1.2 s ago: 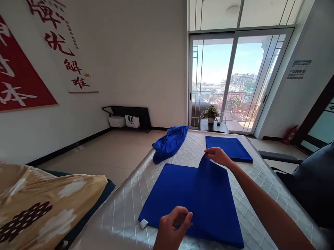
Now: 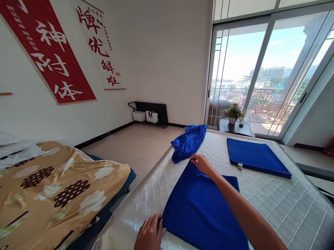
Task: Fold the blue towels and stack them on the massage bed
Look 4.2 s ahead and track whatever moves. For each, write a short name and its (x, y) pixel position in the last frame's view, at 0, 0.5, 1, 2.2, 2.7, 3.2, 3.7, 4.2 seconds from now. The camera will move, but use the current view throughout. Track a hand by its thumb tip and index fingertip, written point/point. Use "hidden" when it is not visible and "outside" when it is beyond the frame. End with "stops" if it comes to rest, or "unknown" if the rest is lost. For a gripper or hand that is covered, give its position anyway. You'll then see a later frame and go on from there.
blue towel: (204, 205) (218, 208) (263, 236) (249, 220) (249, 219) (251, 213) outside (261, 170)
left hand: (161, 220)/(164, 218) (173, 194)/(172, 187) (207, 176)/(198, 165) (211, 232)/(208, 228) (207, 235)/(208, 229) (206, 216)/(205, 213) (203, 174)/(199, 168) (209, 149)/(203, 145)
right hand: (192, 161)/(189, 160) (251, 166)/(242, 161) outside/(331, 179) (229, 188)/(223, 185) unknown

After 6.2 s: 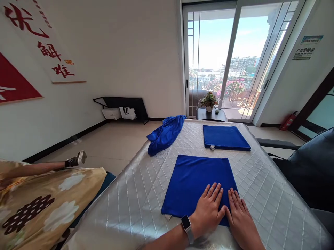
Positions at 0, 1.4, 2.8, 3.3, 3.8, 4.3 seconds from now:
left hand: (226, 208)/(226, 189) (219, 183)/(216, 170) (219, 167)/(216, 159) (186, 161)/(182, 154) (189, 162)/(188, 154) (215, 166)/(214, 160)
right hand: (224, 209)/(224, 193) (221, 180)/(225, 170) (220, 167)/(221, 159) stops

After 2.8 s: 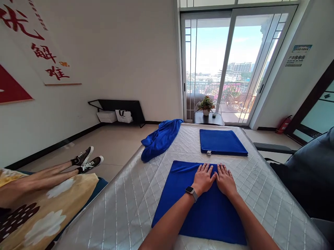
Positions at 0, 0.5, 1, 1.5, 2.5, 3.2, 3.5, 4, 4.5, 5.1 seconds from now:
left hand: (216, 175)/(213, 166) (182, 169)/(178, 160) (184, 169)/(184, 161) (212, 174)/(210, 167) (176, 165)/(177, 160) (174, 162)/(175, 160) stops
right hand: (217, 174)/(218, 165) (217, 173)/(219, 165) (217, 173)/(220, 165) (218, 173)/(220, 165) (217, 173)/(220, 165) (217, 173)/(220, 165) (217, 173)/(220, 165) (222, 171)/(222, 165) stops

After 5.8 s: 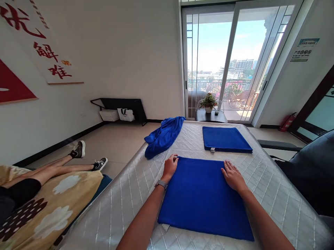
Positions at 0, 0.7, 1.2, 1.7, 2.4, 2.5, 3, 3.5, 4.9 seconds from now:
left hand: (178, 158)/(179, 156) (228, 171)/(225, 164) (188, 165)/(183, 158) (185, 165)/(180, 158) (216, 172)/(212, 163) (203, 171)/(199, 162) (183, 172)/(179, 163) (227, 196)/(223, 181) (196, 225)/(194, 200)

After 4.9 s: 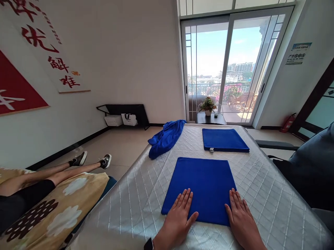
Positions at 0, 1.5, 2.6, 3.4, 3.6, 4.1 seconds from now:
left hand: (195, 215)/(193, 193) (181, 191)/(176, 178) (184, 170)/(179, 162) (221, 170)/(218, 162) (206, 166)/(204, 159) (182, 164)/(180, 157)
right hand: (227, 208)/(229, 193) (221, 190)/(223, 178) (220, 177)/(223, 168) (219, 169)/(221, 161) stops

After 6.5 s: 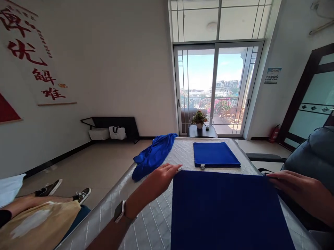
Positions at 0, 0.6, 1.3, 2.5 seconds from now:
blue towel: (227, 212) (217, 133) (215, 151) (212, 152)
left hand: (174, 171)/(183, 165) (194, 135)/(196, 133) (197, 164)/(199, 164) (196, 169)/(197, 163)

